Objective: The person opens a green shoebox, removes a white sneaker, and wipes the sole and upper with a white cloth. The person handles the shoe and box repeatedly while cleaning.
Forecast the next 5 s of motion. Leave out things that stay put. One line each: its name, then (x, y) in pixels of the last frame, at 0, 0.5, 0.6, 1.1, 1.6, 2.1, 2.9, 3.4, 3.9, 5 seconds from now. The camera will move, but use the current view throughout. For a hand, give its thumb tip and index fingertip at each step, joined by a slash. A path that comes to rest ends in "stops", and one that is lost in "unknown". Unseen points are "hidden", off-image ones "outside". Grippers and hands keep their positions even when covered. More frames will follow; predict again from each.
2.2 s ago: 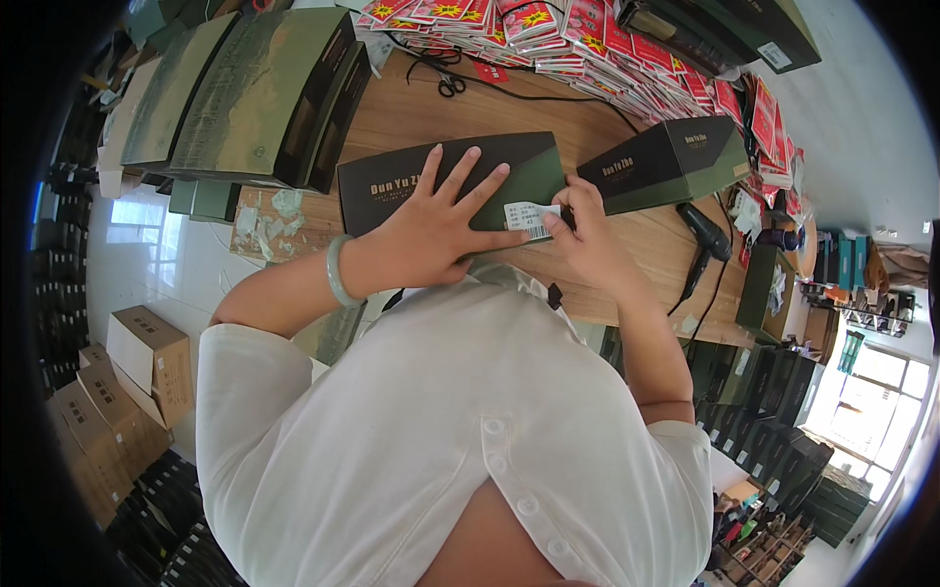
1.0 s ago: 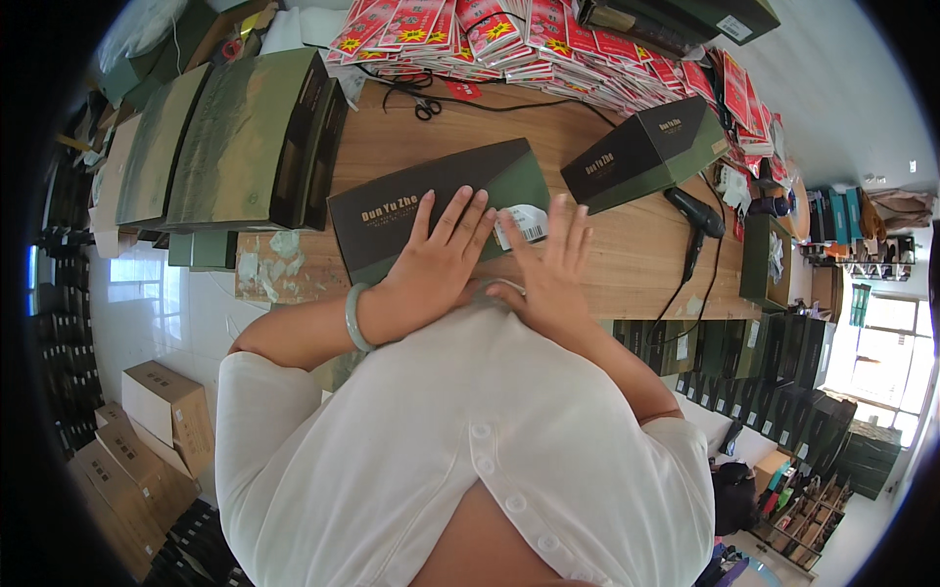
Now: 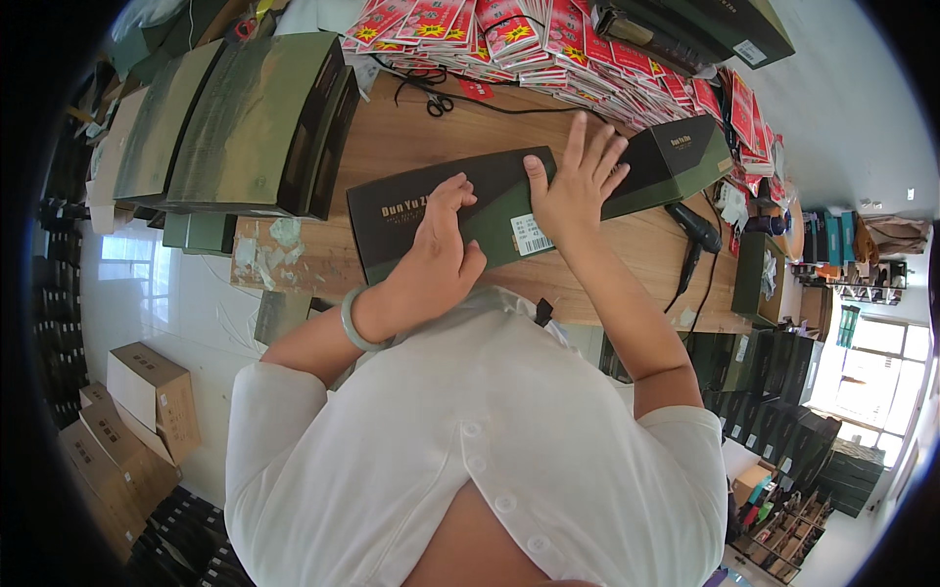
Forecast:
green shoebox with small barcode sticker: (455, 213) (456, 223) (469, 251) (482, 328) (460, 424) (453, 562) outside outside outside outside
left hand: (465, 242)/(468, 187) (333, 217)/(356, 203) (341, 240)/(362, 223) (432, 355)/(439, 337) (447, 445)/(445, 422) (479, 583)/(467, 558) outside outside outside outside
right hand: (525, 159)/(586, 118) (567, 144)/(525, 135) (590, 172)/(549, 159) (550, 287)/(522, 302) (490, 381)/(483, 373) (444, 582)/(441, 561) outside outside outside (367, 582)/(359, 577)

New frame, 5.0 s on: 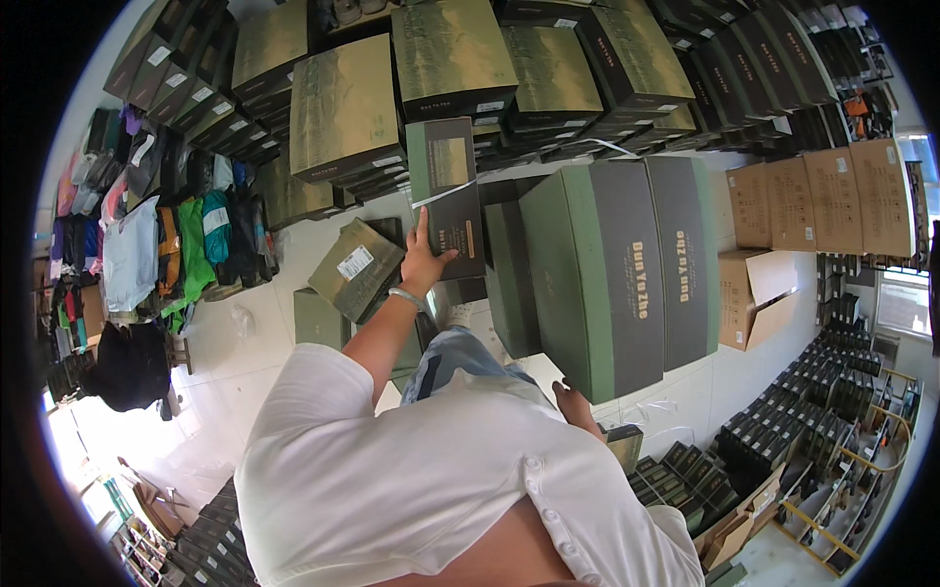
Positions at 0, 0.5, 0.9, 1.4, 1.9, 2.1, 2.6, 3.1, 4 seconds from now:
green shoebox with white strap: (445, 195) (440, 193) (456, 241) (463, 254) (711, 300) (711, 300) hidden hidden hidden
green and black Dun Yu Zhe shoebox: (683, 261) (683, 261) (683, 261) (683, 261) (658, 293) (706, 343) (648, 563) outside outside
green and black Dun Yu Zhe shoebox: (599, 276) (599, 276) (599, 276) (599, 276) (566, 283) (640, 300) (669, 502) outside outside
left hand: (454, 254)/(421, 207) (443, 245)/(416, 199) (447, 302)/(433, 250) (506, 291)/(489, 265) (479, 267)/(493, 260) (516, 273)/(526, 270) (639, 456)/(629, 459) (601, 566)/(588, 567) outside
right hand: (553, 385)/(561, 372) (508, 357)/(497, 344) (512, 354)/(503, 341) (609, 341)/(605, 337) (682, 315)/(671, 293) (697, 404)/(701, 380) outside/(636, 583) outside outside

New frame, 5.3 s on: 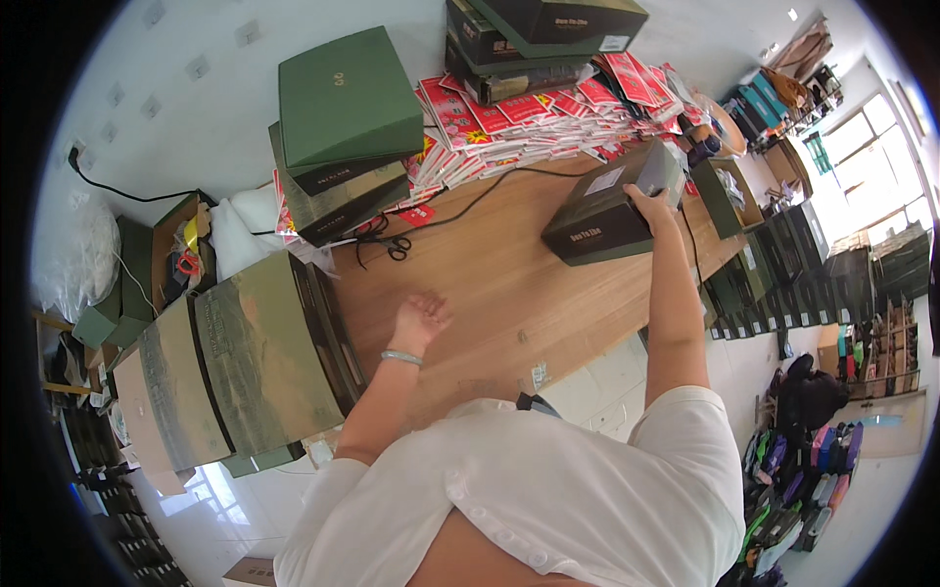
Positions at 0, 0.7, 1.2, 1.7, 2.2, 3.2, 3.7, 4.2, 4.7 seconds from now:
shoebox with shipping label marked 4305: (617, 205) (507, 310) (493, 508) (572, 537) (638, 576) hidden hidden hidden hidden
green and black Dun Yu Zhe shoebox: (348, 106) (348, 106) (348, 106) (348, 106) (348, 106) (348, 106) (310, 119) (457, 224) (582, 277)
left hand: (417, 295)/(430, 291) (499, 392)/(480, 375) (533, 570)/(522, 541) (606, 555)/(616, 520) (642, 564)/(633, 547) (465, 444)/(455, 438) (424, 409)/(418, 398) (380, 319)/(381, 287) (574, 346)/(532, 271)
right hand: (624, 188)/(670, 191) (622, 334)/(596, 314) (547, 444)/(529, 430) (505, 550)/(491, 542) (505, 550)/(490, 542) (403, 156)/(409, 145) (376, 109)/(380, 122) (595, 254)/(564, 242) (620, 330)/(605, 310)

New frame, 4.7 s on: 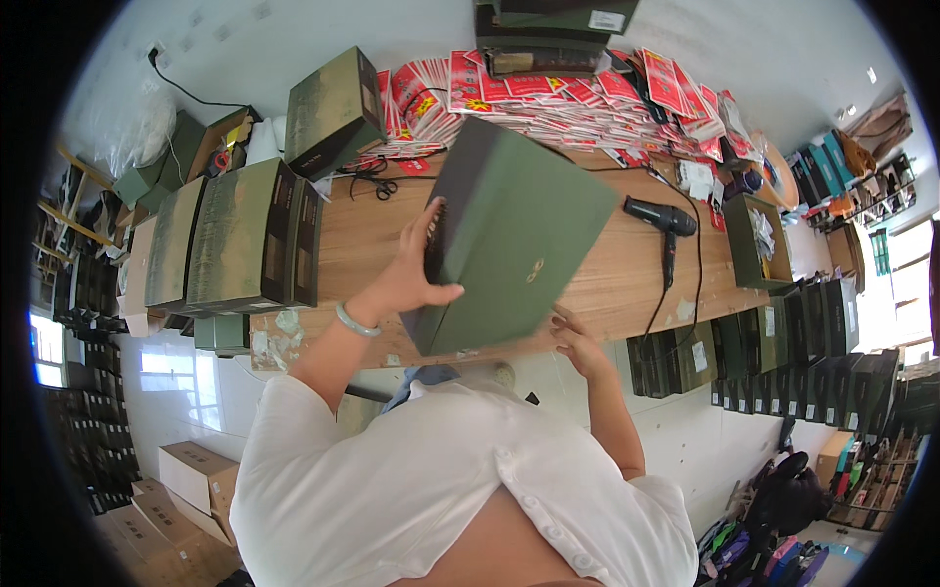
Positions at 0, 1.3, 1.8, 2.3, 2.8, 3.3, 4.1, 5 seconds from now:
green and black Dun Yu Zhe shoebox: (507, 238) (478, 288) (471, 253) (442, 253) (443, 236) stops
left hand: (459, 296)/(438, 206) (379, 313)/(395, 307) (396, 319)/(392, 300) (377, 327)/(371, 309) (346, 308)/(328, 289) (551, 340)/(551, 316) (619, 261)/(600, 252) (670, 343)/(666, 334)
right hand: (560, 326)/(559, 304) (565, 320)/(547, 327) (490, 213)/(518, 187) (449, 240)/(471, 219) (564, 323)/(586, 312) (611, 443)/(611, 444) (619, 492)/(613, 492) (665, 409)/(654, 413)

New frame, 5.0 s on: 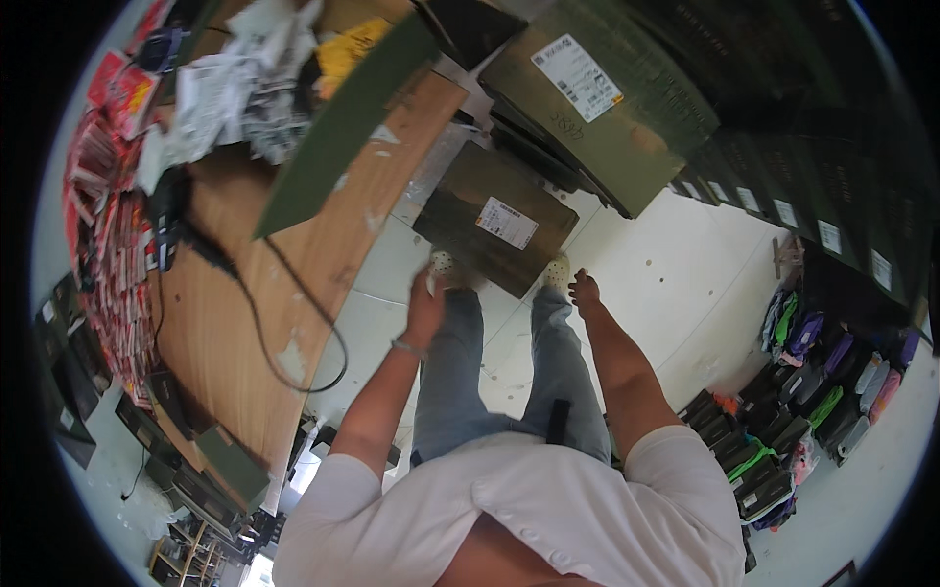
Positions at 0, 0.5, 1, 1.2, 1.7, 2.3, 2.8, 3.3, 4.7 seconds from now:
worn, torn shoebox with shipping label: (495, 220) (506, 221) (499, 370) (432, 451) (318, 433) (274, 355) (208, 399) (180, 337) (168, 342)
white patterned tissue paper: hidden hidden hidden hidden hidden hidden hidden (171, 329) (212, 258)
left hand: (442, 275)/(432, 260) (425, 201)/(430, 202) (382, 411)/(386, 384) (357, 485)/(354, 452) (305, 465)/(312, 435) (276, 411)/(289, 388) (220, 461)/(229, 428) (271, 417)/(251, 412) (288, 470)/(275, 457)
right hand: (576, 267)/(569, 275) (569, 251)/(548, 245) (622, 367)/(607, 350) (625, 377)/(599, 351) (337, 331)/(342, 333) (308, 267)/(327, 275) (209, 299)/(233, 315) (191, 356)/(176, 336) (219, 271)/(215, 251)

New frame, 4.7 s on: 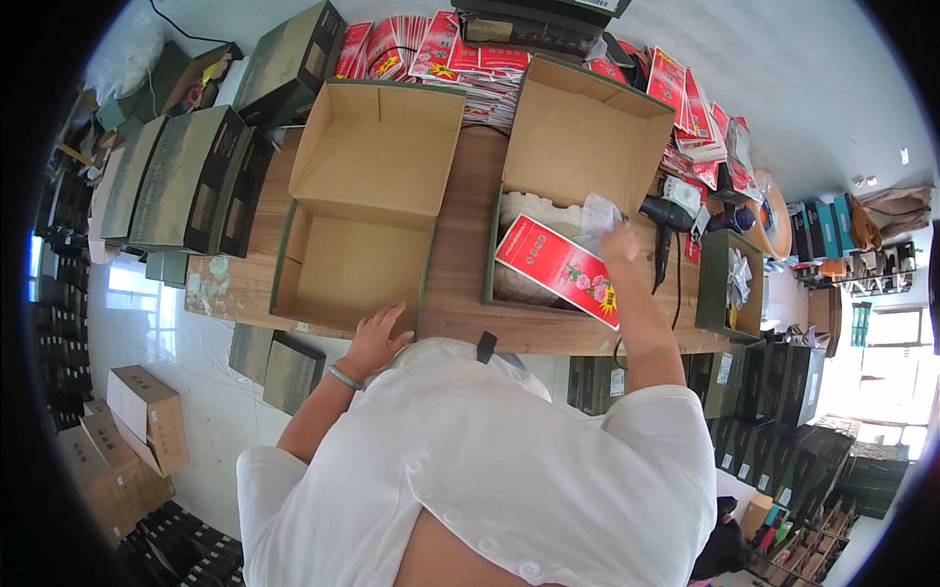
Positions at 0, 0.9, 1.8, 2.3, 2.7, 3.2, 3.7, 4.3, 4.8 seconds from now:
white patterned tissue paper: (599, 220) (684, 88) (373, 153) (367, 180) (366, 192) (376, 192) (370, 198) (376, 209) (362, 201)
left hand: (408, 334)/(402, 309) (423, 312)/(421, 288) (358, 246)/(375, 242) (303, 228)/(304, 232) (307, 234)/(305, 232) (332, 246)/(329, 235) (338, 262)/(338, 237) (322, 299)/(347, 257) (335, 276)/(343, 252)
right hand: (603, 233)/(616, 230) (770, 20)/(783, 11) outside (369, 84)/(390, 50) (360, 146)/(372, 110) (358, 256)/(349, 223) (373, 281)/(371, 241) (408, 317)/(401, 254) (416, 216)/(420, 212)

